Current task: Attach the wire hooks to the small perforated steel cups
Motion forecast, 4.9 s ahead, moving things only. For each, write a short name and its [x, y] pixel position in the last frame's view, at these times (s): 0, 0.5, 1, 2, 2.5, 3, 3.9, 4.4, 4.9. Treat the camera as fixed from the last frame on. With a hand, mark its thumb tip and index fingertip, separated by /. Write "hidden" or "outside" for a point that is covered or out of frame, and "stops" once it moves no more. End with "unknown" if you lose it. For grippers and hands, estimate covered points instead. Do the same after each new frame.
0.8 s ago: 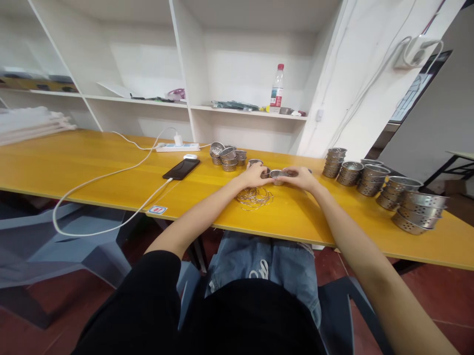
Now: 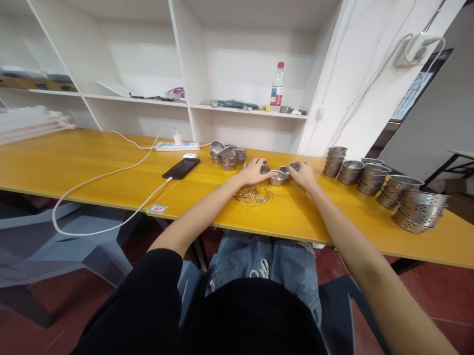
small perforated steel cup: [294, 167] [282, 164] stops
thin curved wire hook: hidden hidden hidden hidden [265, 192] [269, 183] [275, 165] [277, 172] [274, 168]
left hand: [276, 174]/[268, 164] [277, 182]/[272, 164] [272, 161]/[267, 160] [259, 165]/[257, 159] [263, 170]/[262, 166] [271, 173]/[275, 175] [270, 167]/[270, 170] [272, 174]/[272, 176] [273, 172]/[273, 174]
right hand: [286, 166]/[291, 166] [275, 168]/[277, 167] [274, 164]/[276, 164] [266, 198]/[268, 197] [272, 197]/[266, 197] [273, 189]/[267, 191] [280, 169]/[279, 169] [274, 187]/[275, 175] [274, 170]/[273, 172]

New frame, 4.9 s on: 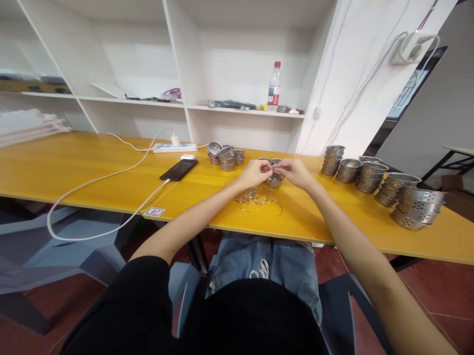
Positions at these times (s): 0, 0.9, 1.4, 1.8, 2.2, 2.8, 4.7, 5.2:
left hand: [272, 172]/[272, 174] [279, 176]/[274, 164] [280, 185]/[271, 180] [282, 189]/[272, 183] [280, 192]/[271, 178] [279, 189]/[272, 169] [280, 190]/[276, 169] [277, 187]/[269, 170]
right hand: [273, 169]/[272, 172] [278, 169]/[279, 169] [277, 164]/[281, 167] [278, 165]/[281, 169] [277, 167]/[282, 172] [276, 168]/[283, 173] [275, 169]/[278, 172] [274, 174]/[274, 174]

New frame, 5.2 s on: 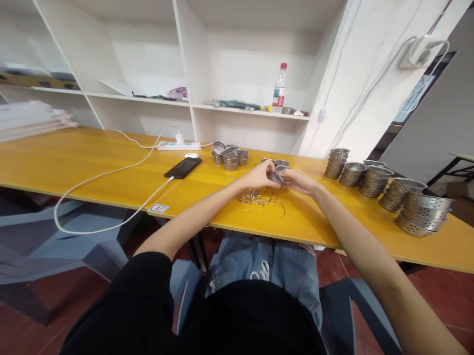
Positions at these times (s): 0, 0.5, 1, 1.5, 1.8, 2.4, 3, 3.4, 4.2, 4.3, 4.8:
small perforated steel cup: [276, 178] [278, 179] [277, 180] [276, 179] [276, 180] [276, 179] [274, 179] [271, 176] [223, 140] [219, 146] [212, 167]
left hand: [279, 188]/[272, 171] [280, 189]/[272, 173] [279, 189]/[272, 174] [279, 188]/[271, 173] [279, 189]/[271, 174] [279, 189]/[271, 173] [280, 190]/[274, 172] [278, 188]/[275, 171] [229, 139]/[219, 140] [226, 149]/[214, 148] [213, 169]/[210, 159]

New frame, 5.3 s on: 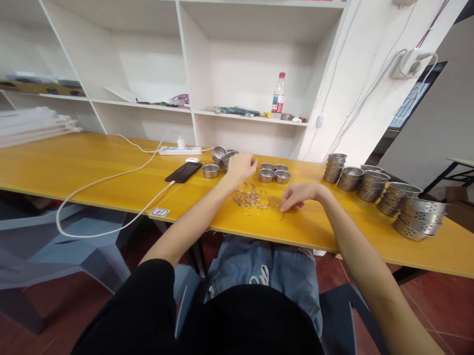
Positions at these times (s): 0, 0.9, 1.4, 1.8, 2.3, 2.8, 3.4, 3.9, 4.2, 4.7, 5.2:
small perforated steel cup: [266, 176] [267, 176] [269, 180] [274, 184] [273, 181] stops
thin curved wire hook: [282, 213] [287, 198] [282, 177] [283, 173] [279, 175] [279, 174] [278, 174] stops
left hand: [255, 160]/[250, 164] [269, 179]/[265, 172] [273, 189]/[266, 179] [277, 193]/[276, 176] [275, 192]/[277, 171] stops
right hand: [280, 213]/[288, 210] [285, 196]/[287, 194] [282, 180]/[283, 177] [280, 170]/[284, 172] [276, 175]/[281, 174] [276, 174]/[281, 174] [282, 173]/[276, 173] [281, 174]/[274, 173] [281, 174]/[274, 173] [280, 175]/[273, 174] [276, 174]/[272, 175]

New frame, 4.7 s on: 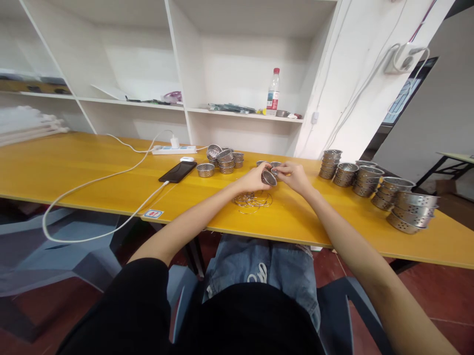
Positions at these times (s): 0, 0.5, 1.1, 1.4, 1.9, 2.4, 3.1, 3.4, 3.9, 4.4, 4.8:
small perforated steel cup: [269, 178] [268, 177] [266, 176] stops
left hand: [270, 188]/[272, 170] [270, 188]/[272, 170] [270, 186]/[268, 169] [266, 185]/[265, 167] [265, 185]/[265, 167] [265, 185]/[265, 167] [264, 184]/[263, 166] [264, 185]/[263, 167] [262, 185]/[261, 166] [264, 186]/[263, 167] [265, 187]/[265, 166]
right hand: [276, 172]/[269, 171] [272, 171]/[268, 172] [270, 168]/[273, 181] [272, 175]/[275, 177] [274, 185]/[279, 187] [271, 188]/[274, 185] [271, 185]/[268, 184] [271, 190]/[274, 191] [275, 201]/[277, 195] [275, 185]/[279, 181] [268, 172]/[274, 173]

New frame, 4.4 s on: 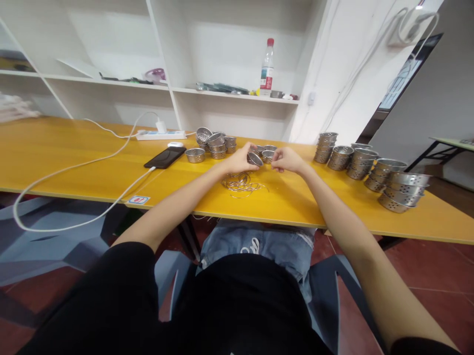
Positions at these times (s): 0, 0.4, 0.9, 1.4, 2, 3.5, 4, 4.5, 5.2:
thin curved wire hook: [272, 161] [265, 155] [263, 155] [264, 157] hidden hidden hidden hidden hidden
right hand: [269, 168]/[273, 163] [262, 154]/[268, 156] [261, 154]/[267, 157] [262, 155]/[266, 158] [261, 152]/[266, 160] [260, 158]/[270, 163] [258, 160]/[269, 164] [261, 157]/[265, 162] [255, 162]/[261, 171]

